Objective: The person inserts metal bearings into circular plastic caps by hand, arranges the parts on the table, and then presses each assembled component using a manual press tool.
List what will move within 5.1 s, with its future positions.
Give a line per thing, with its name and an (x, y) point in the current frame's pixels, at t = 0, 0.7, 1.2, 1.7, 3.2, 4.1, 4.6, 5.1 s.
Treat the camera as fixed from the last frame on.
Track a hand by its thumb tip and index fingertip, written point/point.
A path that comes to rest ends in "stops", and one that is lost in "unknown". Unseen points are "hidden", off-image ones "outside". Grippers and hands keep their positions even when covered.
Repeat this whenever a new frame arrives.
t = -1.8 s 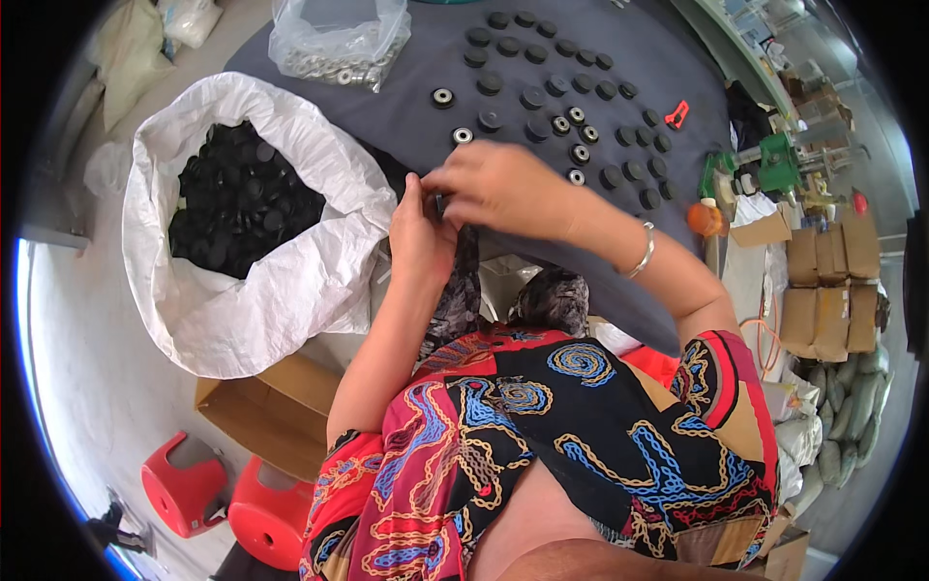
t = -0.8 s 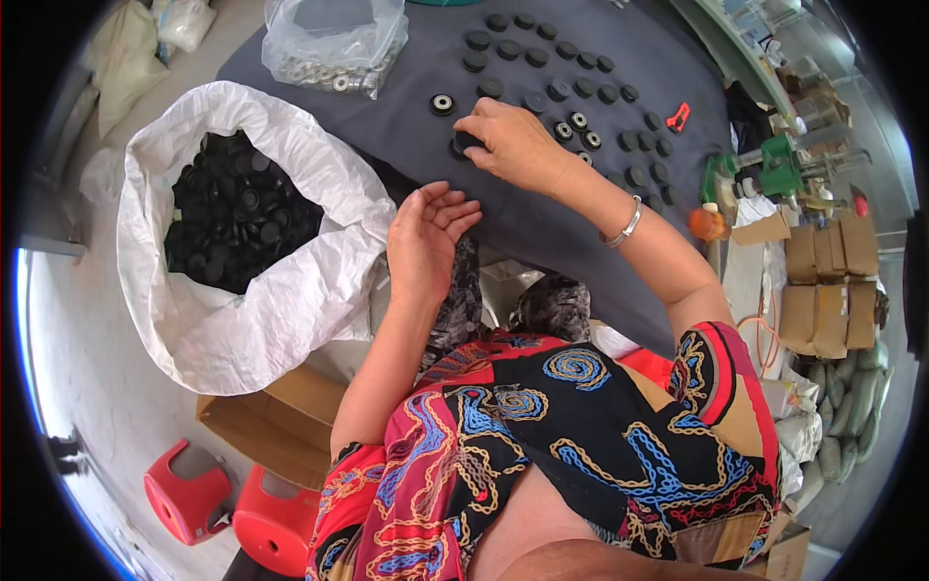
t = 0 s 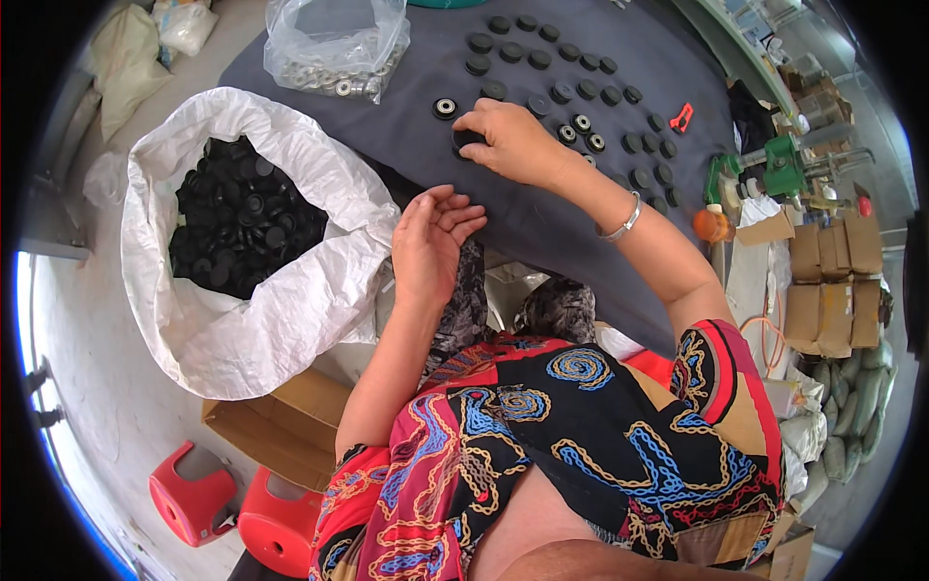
teal plastic basin: (447, 3) (447, 3) (447, 3) outside outside outside outside outside
handful of black plastic caps: hidden outside outside outside (499, 2) outside outside outside
left hand: (425, 196)/(448, 190) (425, 196)/(446, 187) (428, 195)/(450, 190) (470, 219)/(485, 220) (463, 23)/(445, 10) (477, 6)/(448, 18) outside outside
right hand: (468, 151)/(459, 127) (455, 164)/(461, 149) (474, 200)/(479, 189) outside (539, 6)/(536, 2) outside outside outside

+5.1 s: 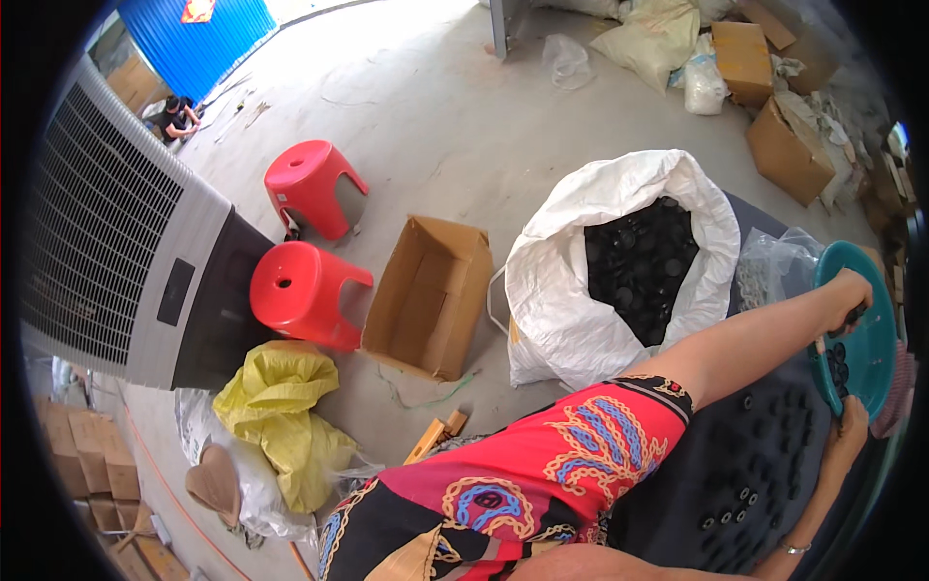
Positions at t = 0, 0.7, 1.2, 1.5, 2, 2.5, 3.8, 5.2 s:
teal plastic basin: (853, 331) (855, 330) (830, 349) stops
handful of black plastic caps: (853, 314) (733, 327) (711, 351) (676, 377) (650, 413) (651, 413) (652, 416) (655, 423)
round black plastic cap: hidden (758, 373) (737, 399) (699, 429) (759, 413) (747, 381) (743, 383) (751, 394)
left hand: (864, 314)/(865, 311) (779, 310)/(791, 311) (748, 334)/(761, 336) (717, 369)/(731, 371) (683, 399)/(698, 404) (685, 395)/(694, 399) (681, 393)/(693, 397) (689, 403)/(700, 409)
right hand: (843, 417)/(850, 402) (839, 356)/(843, 351) (732, 412)/(750, 395) (684, 434)/(716, 427) (752, 419)/(767, 401) (743, 388)/(752, 374) (758, 386)/(761, 373) (742, 403)/(757, 390)

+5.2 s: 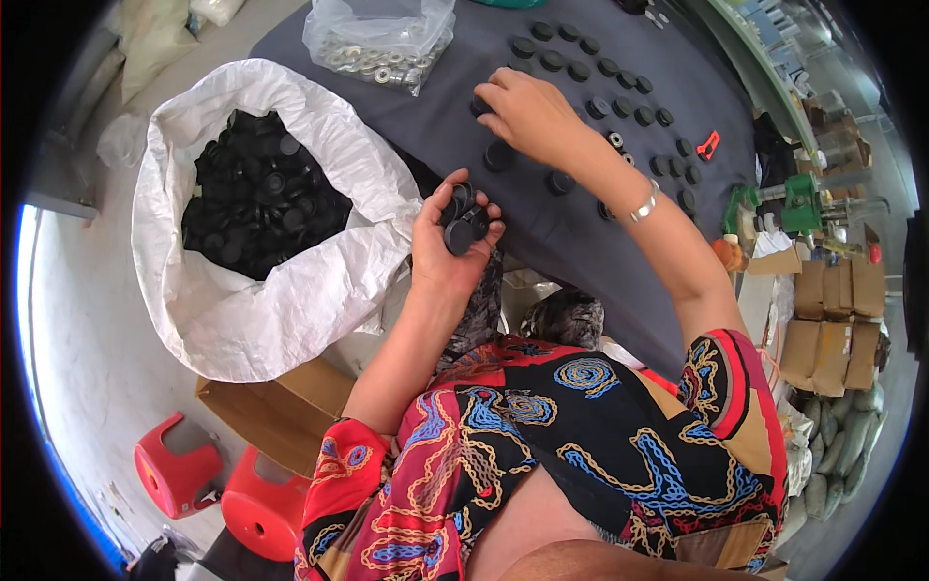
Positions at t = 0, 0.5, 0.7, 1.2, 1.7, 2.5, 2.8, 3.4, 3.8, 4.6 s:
handful of black plastic caps: (463, 219) (479, 229) (486, 236) (522, 250) (529, 251) (533, 253) (542, 260) (551, 263) stops
round black plastic cap: hidden (518, 243) (557, 236) (621, 224) (610, 204) (607, 215) (616, 229) stops
round black plastic cap: hidden hidden hidden hidden hidden hidden hidden (585, 243) (629, 180) (617, 183)
left hand: (445, 187)/(462, 174) (463, 200)/(481, 190) (478, 205)/(492, 196) (524, 228)/(533, 209) (530, 235)/(537, 217) (535, 238)/(544, 218) (549, 245)/(557, 225) (558, 233)/(565, 218) (554, 239)/(559, 227) (558, 239)/(563, 230)
right hand: (488, 118)/(485, 94) (529, 250)/(528, 233) (605, 244)/(607, 235) (615, 236)/(620, 211) (605, 213)/(611, 191) (600, 226)/(610, 202) (594, 245)/(610, 209) (580, 262)/(590, 227) (621, 193)/(623, 169) (612, 193)/(615, 169)

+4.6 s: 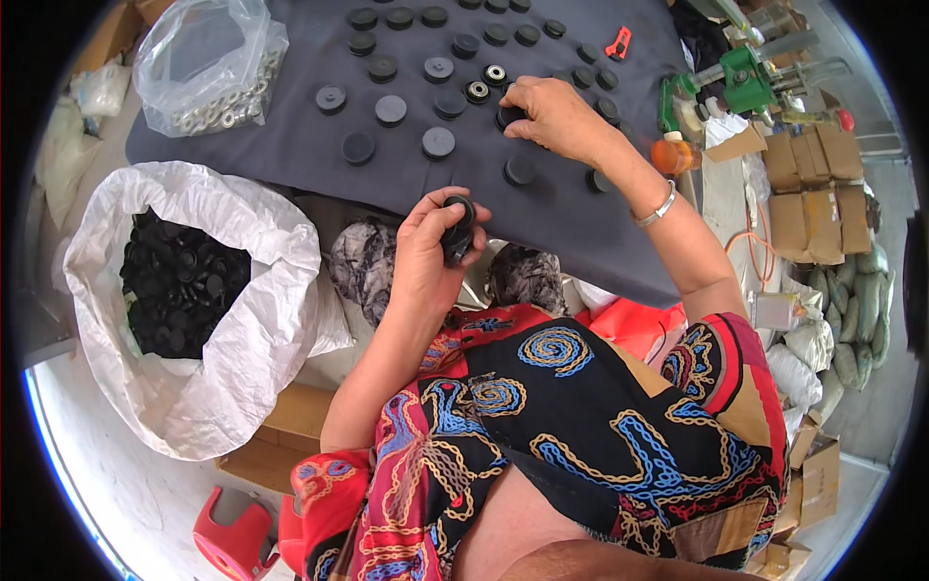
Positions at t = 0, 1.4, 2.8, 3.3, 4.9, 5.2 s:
round black plastic cap: hidden (476, 195) (516, 90) hidden hidden hidden
left hand: (455, 206)/(461, 192) (466, 202)/(471, 197) (480, 191)/(486, 184) (446, 163)/(482, 173) (456, 181)/(476, 188) (465, 186)/(478, 189)
right hand: (512, 130)/(508, 103) (486, 219)/(457, 179) (520, 105)/(515, 80) (510, 147)/(507, 123) (504, 79)/(491, 53) (500, 79)/(489, 58)

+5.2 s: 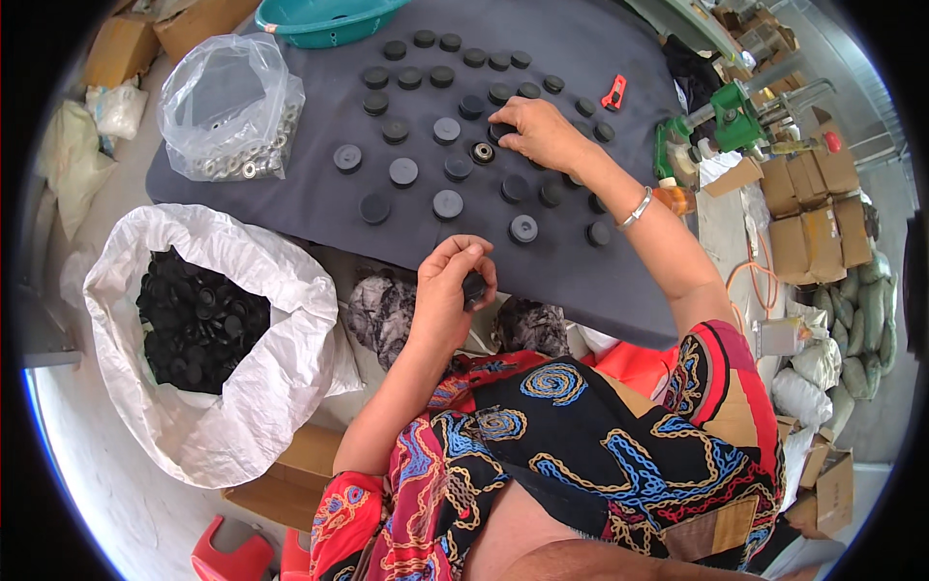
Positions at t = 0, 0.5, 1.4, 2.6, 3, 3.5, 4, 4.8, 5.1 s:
handful of black plastic caps: (473, 288) (476, 290) hidden (472, 264) (474, 264) (473, 263) (474, 263) (445, 239) (346, 59)
round black plastic cap: (501, 131) (503, 128) (522, 123) stops
round black plastic cap: hidden hidden (466, 258) (488, 147) (485, 151) (504, 149) stops
left hand: (474, 245)/(486, 247) (478, 247)/(487, 248) (442, 234)/(475, 237) (461, 242)/(481, 253) (462, 241)/(482, 254) (458, 243)/(480, 255) (459, 243)/(482, 256) (448, 233)/(450, 210) (345, 43)/(347, 32)
right hand: (504, 138)/(494, 117) (504, 139)/(498, 118) (473, 272)/(463, 248) (492, 158)/(480, 133) (489, 164)/(480, 138) (548, 97)/(534, 82) (565, 97)/(551, 82) (557, 213)/(551, 192) (645, 210)/(644, 197)

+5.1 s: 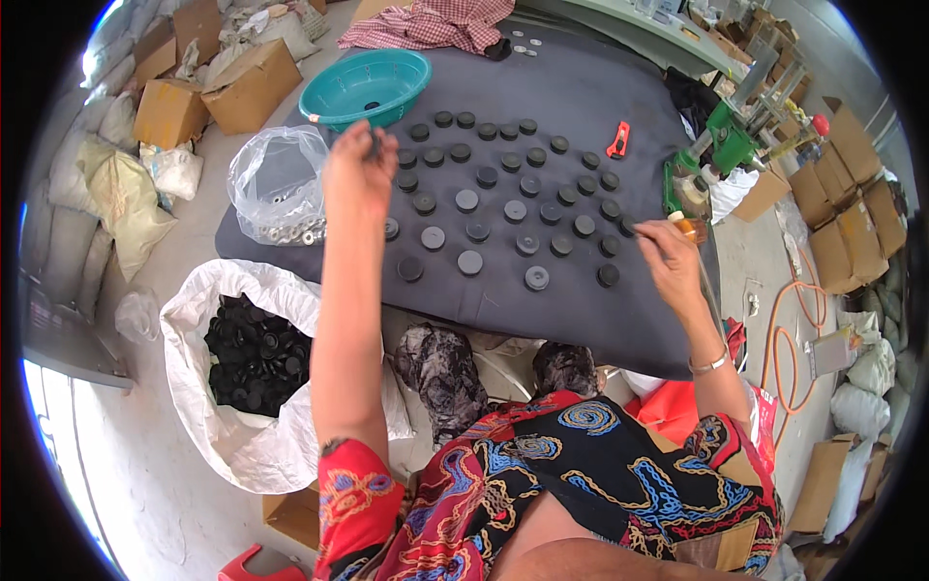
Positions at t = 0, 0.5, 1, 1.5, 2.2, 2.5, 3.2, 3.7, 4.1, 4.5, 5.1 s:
orange-headed mallet: (685, 232) (685, 256) (683, 271) (622, 114) (588, 102) (595, 111) stops
left hand: (369, 132)/(370, 122) (393, 84)/(383, 83) (590, 314)/(591, 310) (608, 318)/(606, 316) (609, 321)/(609, 316) (608, 315)/(602, 317) (604, 307)/(601, 308) (592, 305)/(591, 305) (599, 295)/(598, 294) (615, 297)/(615, 299) unknown
right hand: (646, 244)/(643, 232) (680, 275)/(694, 269) (670, 287)/(675, 282) (615, 132)/(623, 122) (593, 114)/(598, 106) (664, 203)/(671, 192) (693, 317)/(697, 324) (684, 324)/(693, 322) (689, 322)/(696, 322) (682, 327)/(691, 324) (681, 317)/(688, 314)

